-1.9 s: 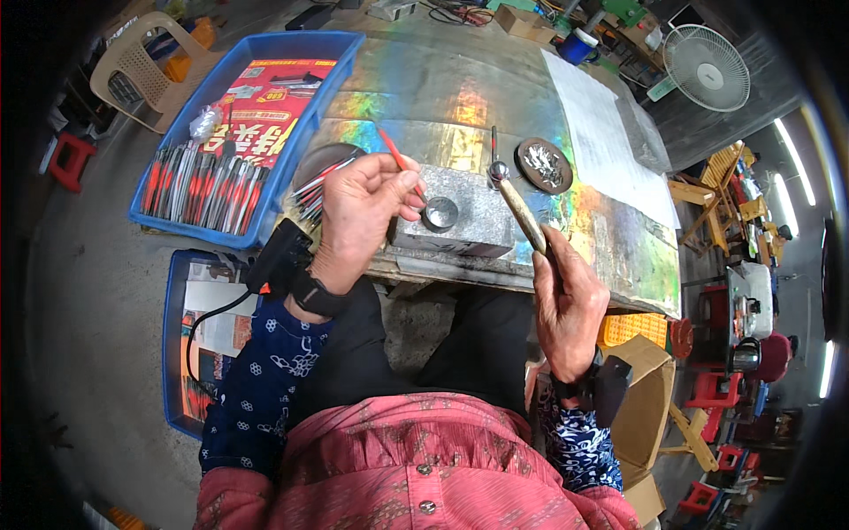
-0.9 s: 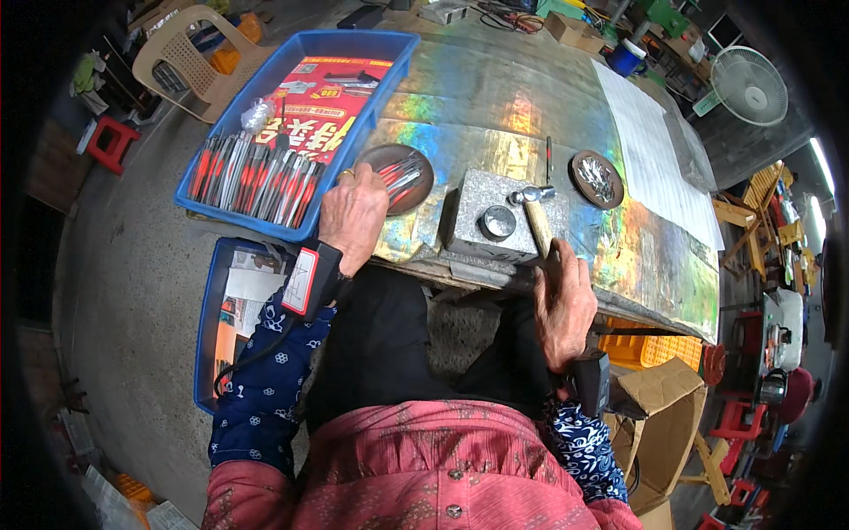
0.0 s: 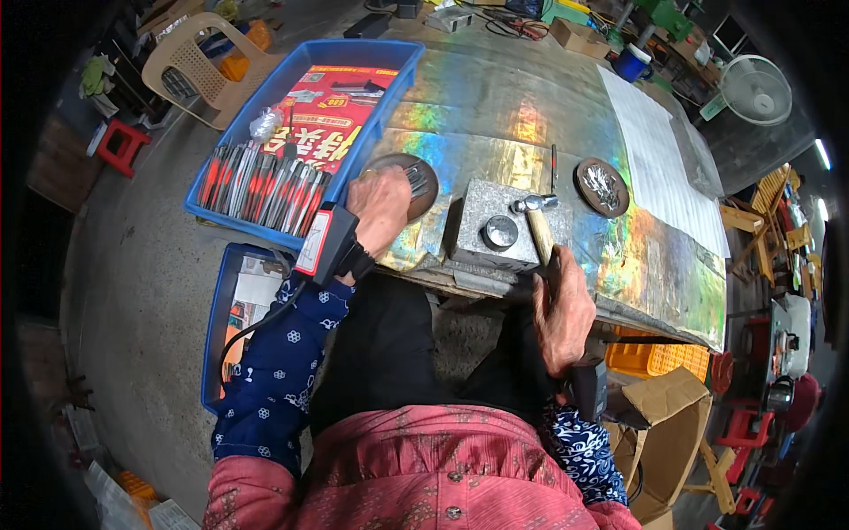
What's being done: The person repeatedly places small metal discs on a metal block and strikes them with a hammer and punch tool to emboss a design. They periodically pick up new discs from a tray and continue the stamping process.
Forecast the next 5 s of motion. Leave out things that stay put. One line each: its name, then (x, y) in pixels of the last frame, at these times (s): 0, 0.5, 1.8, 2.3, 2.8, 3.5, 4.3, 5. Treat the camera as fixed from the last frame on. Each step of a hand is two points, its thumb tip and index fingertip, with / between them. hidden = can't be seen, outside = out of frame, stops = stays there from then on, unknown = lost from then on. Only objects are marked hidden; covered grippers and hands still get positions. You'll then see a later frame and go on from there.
bunch of red and silver tweezers: (406, 184) (410, 182) (396, 168) (182, 278) (240, 372) (246, 389) (240, 385) hidden
left hand: (392, 196)/(392, 180) (400, 193)/(396, 178) (427, 164)/(411, 160) (199, 267)/(199, 277) (247, 363)/(239, 367) (285, 390)/(263, 389) (285, 391)/(282, 386) (221, 263)/(222, 248)
right hand: (541, 277)/(561, 245) (539, 276)/(561, 243) (546, 276)/(564, 243) (562, 260)/(577, 232) (575, 252)/(583, 223) (575, 257)/(583, 224) (568, 255)/(581, 224) (554, 269)/(572, 234)

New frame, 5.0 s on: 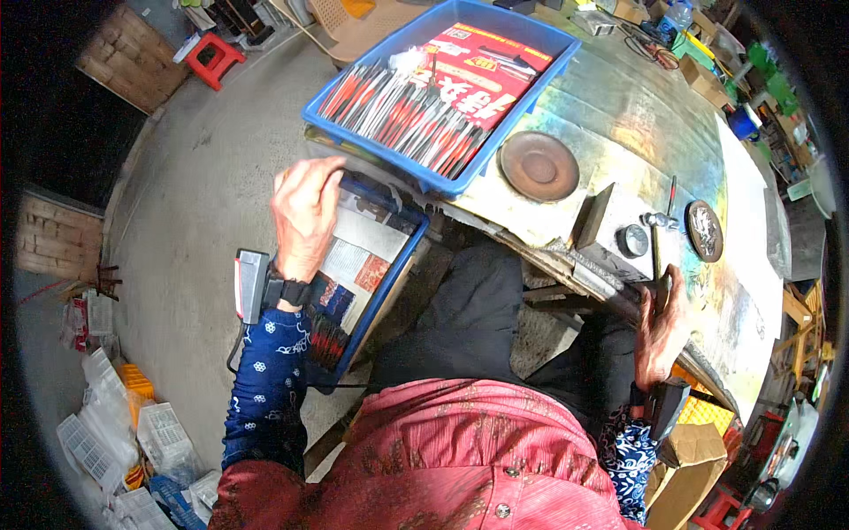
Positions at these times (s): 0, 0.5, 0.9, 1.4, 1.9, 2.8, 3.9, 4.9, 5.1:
wooden-handled ball-peen hammer: (659, 248) (662, 249) (665, 250) (675, 266) stops
red and black tweezers: hidden hidden hidden hidden (506, 124) (600, 196) (606, 211) (608, 234) (603, 232)
left hand: (336, 180)/(342, 165) (410, 128)/(405, 123) (406, 129)/(394, 124) (390, 113)/(385, 107) (513, 147)/(515, 139) (605, 204)/(608, 200) (618, 234)/(622, 224) (621, 255)/(624, 248) (617, 250)/(619, 243)
right hand: (650, 291)/(674, 264) (656, 294)/(675, 274) (660, 298)/(676, 280) (691, 306)/(698, 299) (688, 300)/(692, 292) (684, 280)/(686, 284) (659, 298)/(660, 292) (632, 294)/(633, 295) (625, 291)/(631, 291)

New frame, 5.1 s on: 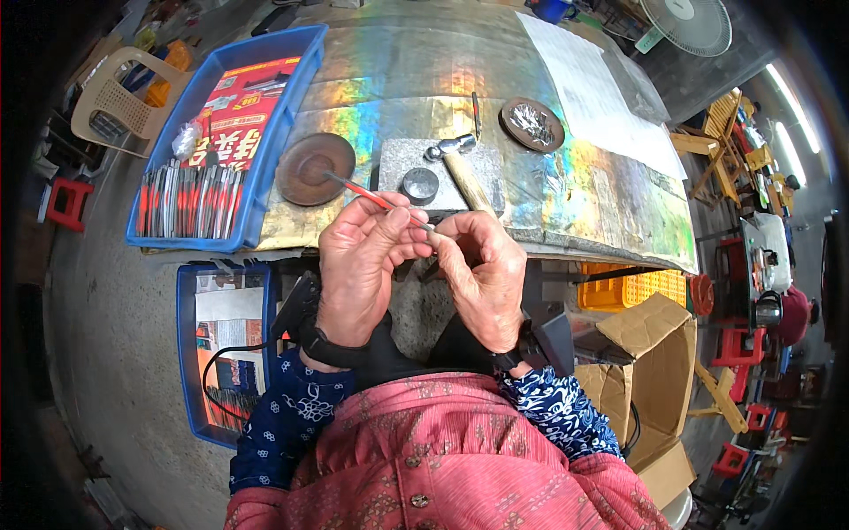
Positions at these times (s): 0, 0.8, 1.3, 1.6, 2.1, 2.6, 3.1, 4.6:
wooden-handled ball-peen hammer: (464, 179) (465, 182) (464, 182) (464, 181) (478, 177) (517, 157) (505, 153) (495, 180)
red and black tweezers: (375, 200) (392, 150) (394, 151) (394, 151) (426, 170) (435, 167) (435, 169) (310, 170)
left hand: (398, 209)/(402, 198) (410, 166)/(410, 159) (412, 169)/(413, 159) (411, 168)/(411, 159) (424, 178)/(421, 169) (427, 180)/(427, 167) (425, 180)/(426, 167) (308, 179)/(304, 164)
right hand: (439, 240)/(444, 236) (481, 237)/(495, 202) (480, 239)/(493, 200) (480, 238)/(494, 200) (504, 220)/(512, 184) (550, 233)/(561, 187) (552, 233)/(558, 185) (524, 226)/(524, 190)

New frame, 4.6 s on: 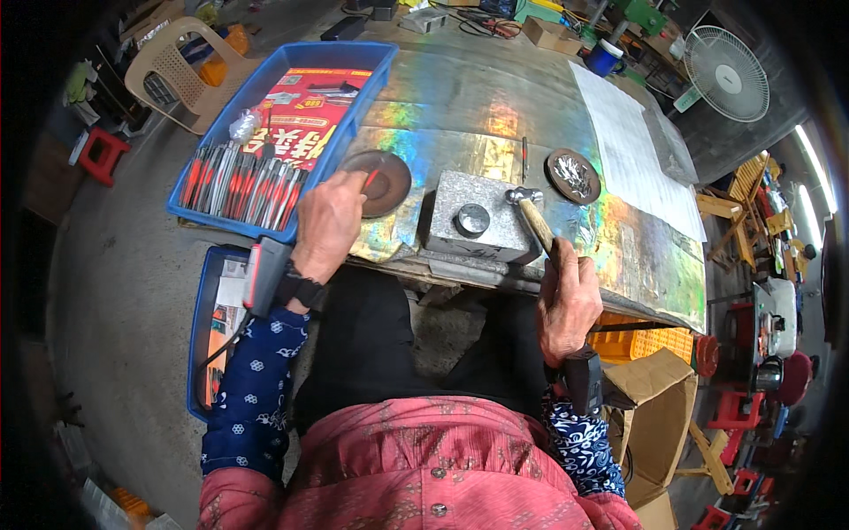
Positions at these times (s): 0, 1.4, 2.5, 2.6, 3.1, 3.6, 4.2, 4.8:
wooden-handled ball-peen hammer: (537, 224) (518, 226) (533, 235) stops
red and black tweezers: hidden hidden (386, 165) (411, 178) (440, 190) (440, 192) (441, 196) (450, 220)
left hand: (364, 191)/(364, 177) (267, 181)/(274, 154) (393, 173)/(400, 168) (413, 178)/(422, 171) (447, 200)/(448, 191) (445, 206)/(446, 198) (445, 208)/(446, 195) (462, 233)/(471, 222)
right hand: (555, 270)/(560, 236) (537, 269)/(550, 247) (578, 242)/(582, 240) (577, 240)/(582, 237) (584, 234)/(589, 230) (578, 240)/(577, 233) (585, 234)/(584, 234) (503, 270)/(503, 264)

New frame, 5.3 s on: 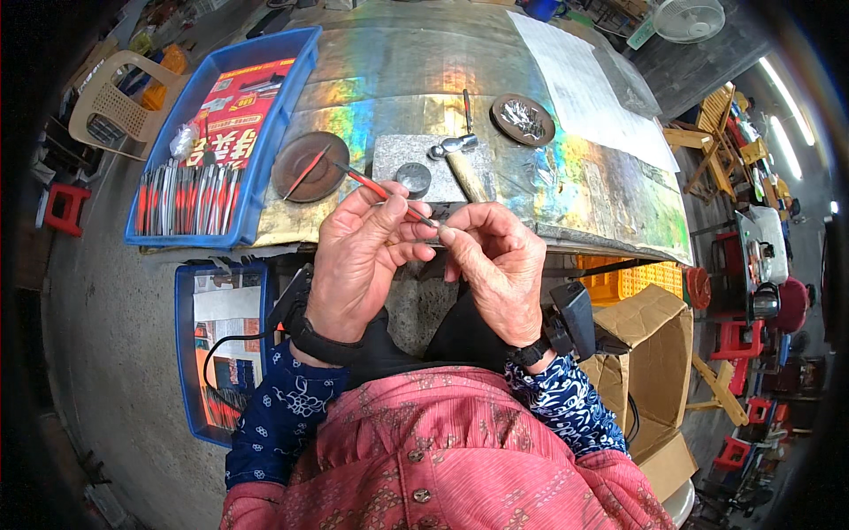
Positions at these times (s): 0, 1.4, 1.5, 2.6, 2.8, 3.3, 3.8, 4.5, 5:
wooden-handled ball-peen hammer: (466, 178) (467, 180) (467, 181) (518, 148) (530, 145) (610, 99) (662, 93) (498, 160) (470, 174)
red and black tweezers: (379, 191) (386, 144) (387, 144) (422, 160) (422, 161) (425, 159) (424, 162) (373, 122) (317, 171)
left hand: (387, 197)/(400, 187) (403, 157)/(404, 152) (403, 158)/(404, 153) (420, 171)/(417, 162) (420, 172)/(417, 160) (420, 172)/(419, 160) (418, 174)/(419, 160) (388, 144)/(390, 139) (310, 186)/(307, 175)
right hand: (446, 232)/(446, 229) (479, 227)/(492, 189) (479, 226)/(492, 188) (543, 215)/(553, 179) (555, 219)/(564, 175) (591, 210)/(605, 145) (601, 194)/(603, 133) (532, 211)/(535, 182) (503, 224)/(504, 182)

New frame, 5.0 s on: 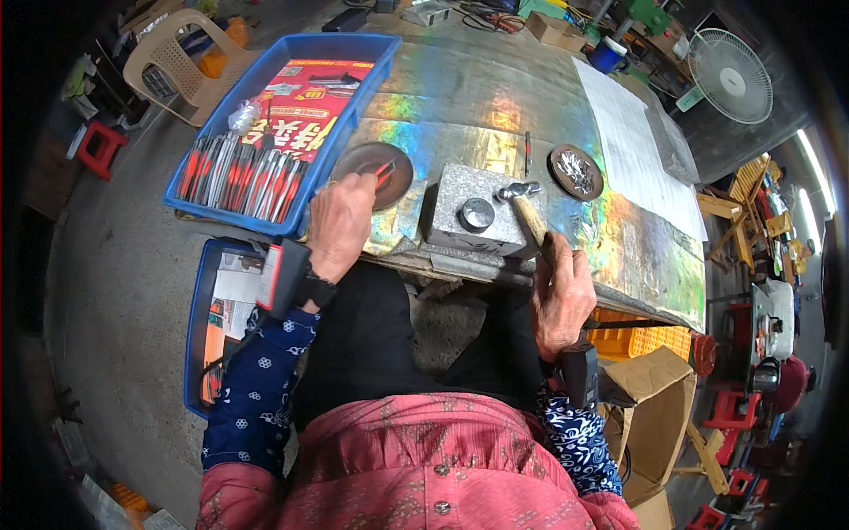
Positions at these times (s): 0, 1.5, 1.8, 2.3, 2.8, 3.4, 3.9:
red and black tweezers: hidden hidden hidden (262, 158) (429, 179) (440, 182) (452, 205)
left hand: (369, 194)/(369, 183) (277, 172)/(283, 147) (257, 180)/(258, 151) (268, 166)/(267, 157) (433, 185)/(436, 176) (446, 205)/(443, 187) (468, 223)/(471, 210)
right hand: (545, 269)/(555, 231) (530, 265)/(547, 237) (566, 251)/(572, 238) (573, 239)/(576, 237) (573, 240)/(582, 238) (568, 245)/(568, 235) (512, 270)/(512, 263)

